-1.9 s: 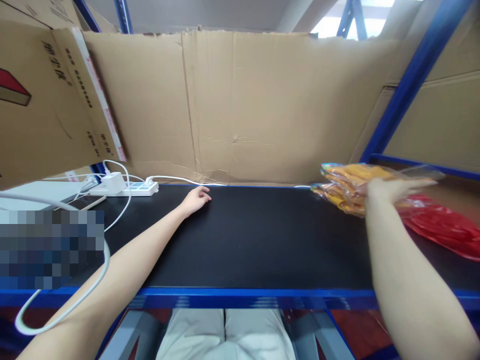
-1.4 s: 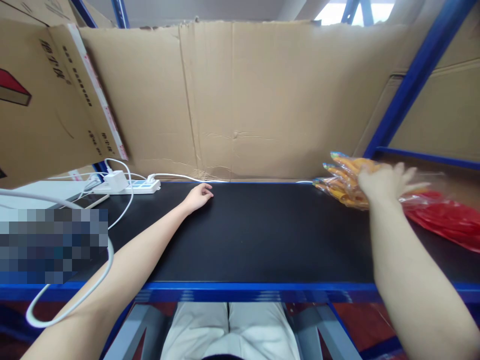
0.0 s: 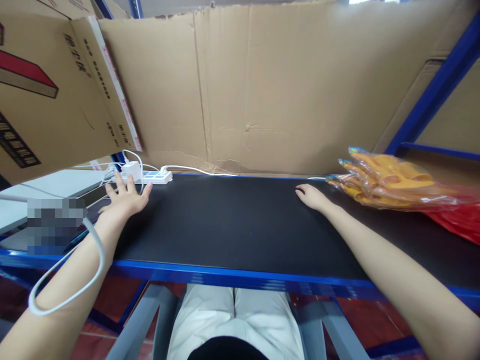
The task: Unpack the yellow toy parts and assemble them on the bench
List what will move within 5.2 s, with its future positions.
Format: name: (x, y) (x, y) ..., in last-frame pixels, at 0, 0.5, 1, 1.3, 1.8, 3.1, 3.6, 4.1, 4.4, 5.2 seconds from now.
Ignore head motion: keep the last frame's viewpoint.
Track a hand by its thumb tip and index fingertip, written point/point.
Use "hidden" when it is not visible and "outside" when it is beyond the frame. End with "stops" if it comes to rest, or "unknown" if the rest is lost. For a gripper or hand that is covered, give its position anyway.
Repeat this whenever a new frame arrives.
clear plastic bag with colorful header: (390, 172) (390, 172) (390, 172) (390, 172) (390, 172) (405, 177) (394, 174) (280, 187) (235, 192) (247, 180)
bunch of yellow toy parts: hidden hidden hidden hidden hidden hidden hidden hidden (235, 194) (247, 180)
left hand: (151, 182)/(128, 176) (173, 182)/(165, 167) (196, 184)/(198, 183) (196, 187)/(198, 188) (197, 188)/(198, 189) (198, 188)/(199, 189) (199, 189)/(200, 190) (199, 189)/(200, 190) (199, 190)/(201, 189) (228, 185)/(224, 169)
right hand: (297, 190)/(294, 189) (297, 190)/(294, 188) (297, 191)/(295, 188) (297, 192)/(294, 189) (353, 170)/(335, 167) (394, 166)/(368, 164) (364, 167)/(359, 161) unknown

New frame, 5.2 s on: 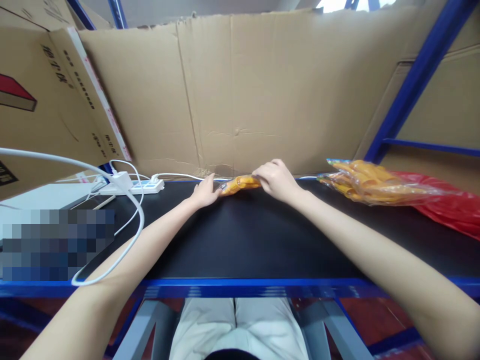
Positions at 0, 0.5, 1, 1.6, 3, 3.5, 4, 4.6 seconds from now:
clear plastic bag with colorful header: (240, 184) (243, 179) (243, 173) (244, 158) (231, 177) (245, 186) stops
bunch of yellow toy parts: (240, 184) (244, 182) (241, 179) (241, 173) (250, 187) stops
left hand: (222, 191)/(216, 175) (241, 174)/(242, 169) (227, 164)/(230, 169) (227, 147)/(230, 150) (215, 175)/(214, 178) (224, 178)/(224, 183) (218, 173)/(218, 180) (215, 170)/(213, 181)
right hand: (259, 176)/(252, 180) (241, 164)/(241, 167) (267, 165)/(268, 170) (265, 134)/(267, 140) (256, 175)/(254, 184) (262, 174)/(267, 170) (265, 170)/(270, 173) (265, 170)/(267, 173)

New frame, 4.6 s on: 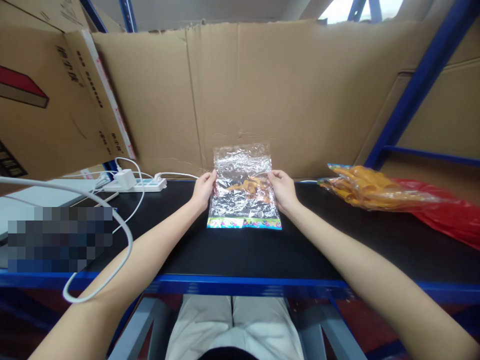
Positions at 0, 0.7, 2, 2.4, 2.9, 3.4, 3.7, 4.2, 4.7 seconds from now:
clear plastic bag with colorful header: (243, 187) (239, 195) (253, 168) (245, 166) (167, 172) (157, 174) (155, 173) (157, 175) (156, 178)
left hand: (218, 170)/(216, 181) (209, 170)/(210, 178) (236, 197)/(255, 187) (224, 193)/(247, 181) (173, 191)/(178, 187) (182, 190)/(166, 183) (174, 194)/(165, 180) (177, 192)/(163, 182) (178, 189)/(166, 181)
right hand: (267, 172)/(269, 175) (261, 176)/(262, 179) (276, 166)/(270, 170) (269, 171)/(264, 172) (260, 177)/(258, 178) (252, 188)/(251, 189) (247, 199)/(246, 200) (247, 206)/(244, 209) (246, 205)/(241, 202)

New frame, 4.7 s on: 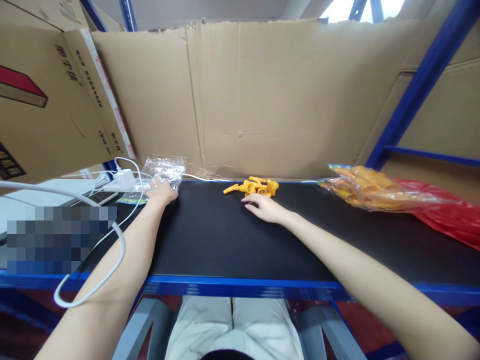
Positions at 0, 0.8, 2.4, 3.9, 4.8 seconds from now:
clear plastic bag with colorful header: (371, 183) (371, 183) hidden (244, 181) (241, 176)
left hand: (177, 189)/(166, 181) (236, 195)/(241, 184) (247, 190)/(243, 183) (227, 182)/(229, 177) (223, 165)/(222, 171)

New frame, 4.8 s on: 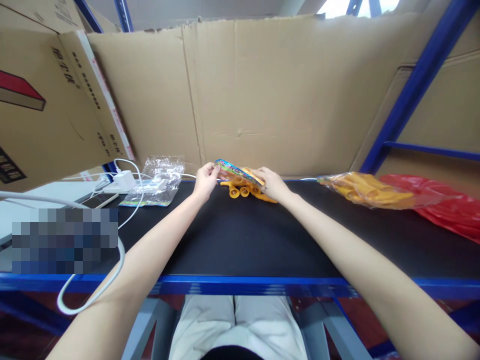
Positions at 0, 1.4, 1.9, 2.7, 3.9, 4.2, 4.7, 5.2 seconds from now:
clear plastic bag with colorful header: (240, 175) (241, 174) (243, 170) (242, 169) (239, 174) (243, 171) (239, 164) (225, 162)
bunch of yellow toy parts: (242, 177) (244, 180) (242, 180) (241, 179) (245, 181) (243, 181) (249, 185) (249, 185)
left hand: (222, 164)/(221, 171) (231, 172)/(231, 175) (227, 169)/(226, 175) (225, 173)/(224, 178) (227, 181)/(227, 182) (224, 173)/(224, 172) (213, 166)/(223, 167) (209, 153)/(226, 166)
right hand: (257, 184)/(248, 173) (256, 163)/(256, 172) (257, 162)/(257, 165) (255, 161)/(256, 163) (253, 163)/(252, 169) (258, 159)/(254, 164) (264, 148)/(258, 149) (263, 158)/(247, 157)

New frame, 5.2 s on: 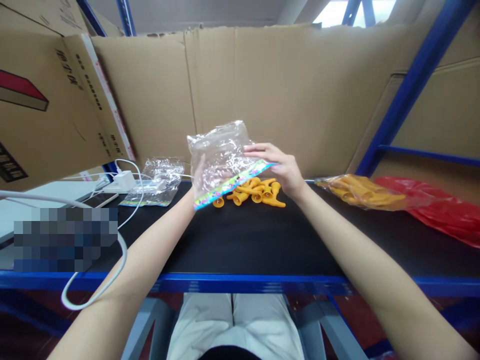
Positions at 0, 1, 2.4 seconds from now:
clear plastic bag with colorful header: (225, 163) (243, 186) (250, 157)
left hand: (209, 154)/(225, 167) (219, 164)/(220, 174) (233, 182)/(232, 184)
right hand: (261, 160)/(246, 159) (263, 162)/(263, 171) (275, 166)/(273, 166)

